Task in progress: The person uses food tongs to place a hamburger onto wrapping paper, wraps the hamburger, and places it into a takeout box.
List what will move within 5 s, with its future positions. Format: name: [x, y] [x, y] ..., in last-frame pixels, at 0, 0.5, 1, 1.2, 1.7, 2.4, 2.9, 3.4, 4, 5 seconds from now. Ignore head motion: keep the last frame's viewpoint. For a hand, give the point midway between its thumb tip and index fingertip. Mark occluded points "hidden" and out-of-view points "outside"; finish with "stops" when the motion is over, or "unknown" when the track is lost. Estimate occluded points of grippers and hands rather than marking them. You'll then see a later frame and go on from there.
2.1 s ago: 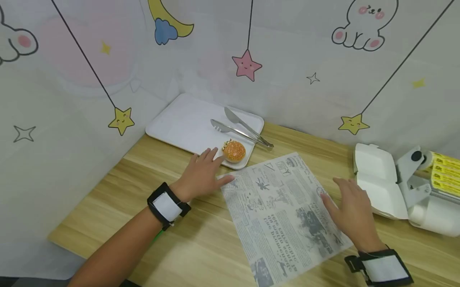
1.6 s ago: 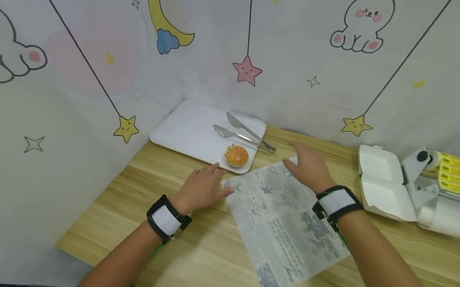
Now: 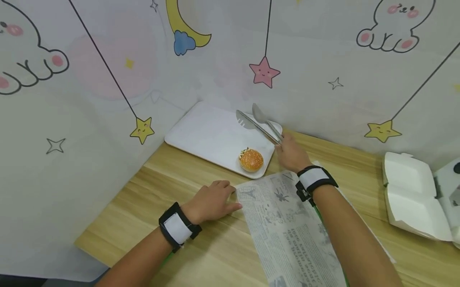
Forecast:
metal food tongs: [264, 130] [273, 156] [273, 166] [273, 168] [273, 168] [323, 190] [349, 225] [343, 229] [344, 227] [303, 143]
sesame bun hamburger: [251, 160] [251, 160] [251, 160] [251, 158] [251, 157] [293, 171] [314, 201] [310, 208] stops
right hand: [276, 140] [286, 168] [286, 177] [285, 180] [285, 180] [340, 209] [366, 246] [359, 250] [362, 245] [317, 156]

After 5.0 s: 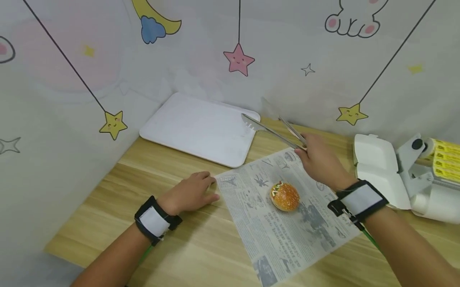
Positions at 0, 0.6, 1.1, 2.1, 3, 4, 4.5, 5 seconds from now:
metal food tongs: [278, 131] [253, 126] [251, 128] [258, 133] [256, 132] [254, 127] stops
left hand: [213, 188] [212, 190] [213, 191] [214, 190] [213, 191] [214, 191] [214, 190] [246, 194]
right hand: [292, 143] [264, 133] [262, 138] [289, 160] [276, 148] [287, 156] [294, 173] [304, 188]

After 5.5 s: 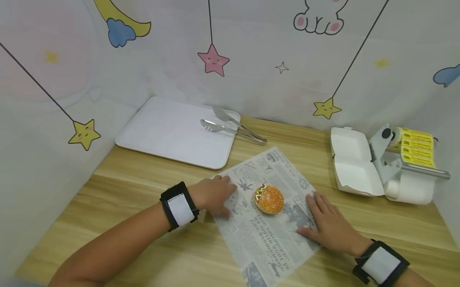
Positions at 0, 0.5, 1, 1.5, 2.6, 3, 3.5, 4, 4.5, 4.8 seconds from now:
left hand: [230, 199] [264, 164] [266, 164] [274, 148] [265, 202] [258, 214] [260, 206] stops

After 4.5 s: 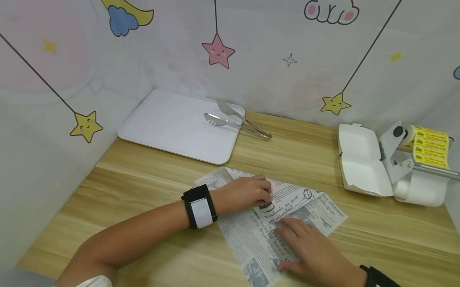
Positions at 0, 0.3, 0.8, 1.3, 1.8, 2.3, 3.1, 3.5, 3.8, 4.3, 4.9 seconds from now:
newsprint-patterned wrapping paper: [270, 216] [270, 215] [271, 214] [272, 214] [275, 210] [275, 203] [274, 198] [275, 197] [274, 197] stops
left hand: [263, 202] [263, 202] [262, 202] [262, 202] [263, 202] [268, 191] [265, 181] [268, 176] [266, 184] [265, 179] [264, 179]
right hand: [272, 244] [262, 254] [265, 245] [269, 239] [283, 232] [284, 202] [281, 188] [281, 186] [282, 181] [284, 177] [270, 196]

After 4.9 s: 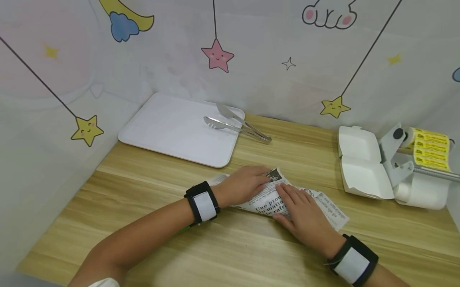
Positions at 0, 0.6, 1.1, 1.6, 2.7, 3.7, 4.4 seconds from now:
newsprint-patterned wrapping paper: [272, 199] [272, 200] [277, 201] [277, 201] [282, 201] [282, 199] [280, 198]
left hand: [264, 182] [267, 190] [268, 203] stops
right hand: [270, 199] [271, 201] [272, 202] [274, 201] [296, 209] [294, 196] [288, 193]

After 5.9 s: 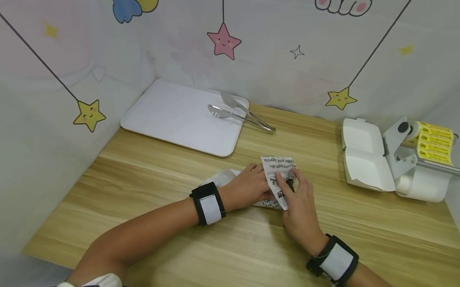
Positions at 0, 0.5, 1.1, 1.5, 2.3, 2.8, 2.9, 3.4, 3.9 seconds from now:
newsprint-patterned wrapping paper: [277, 182] [274, 184] [268, 184] [251, 184] [251, 182] [257, 179] [259, 179] [270, 176] [284, 181]
left hand: [272, 190] [262, 191] [257, 185] [229, 161] [223, 169] [238, 152] [242, 154] [266, 173] [276, 179]
right hand: [280, 187] [276, 189] [265, 188] stops

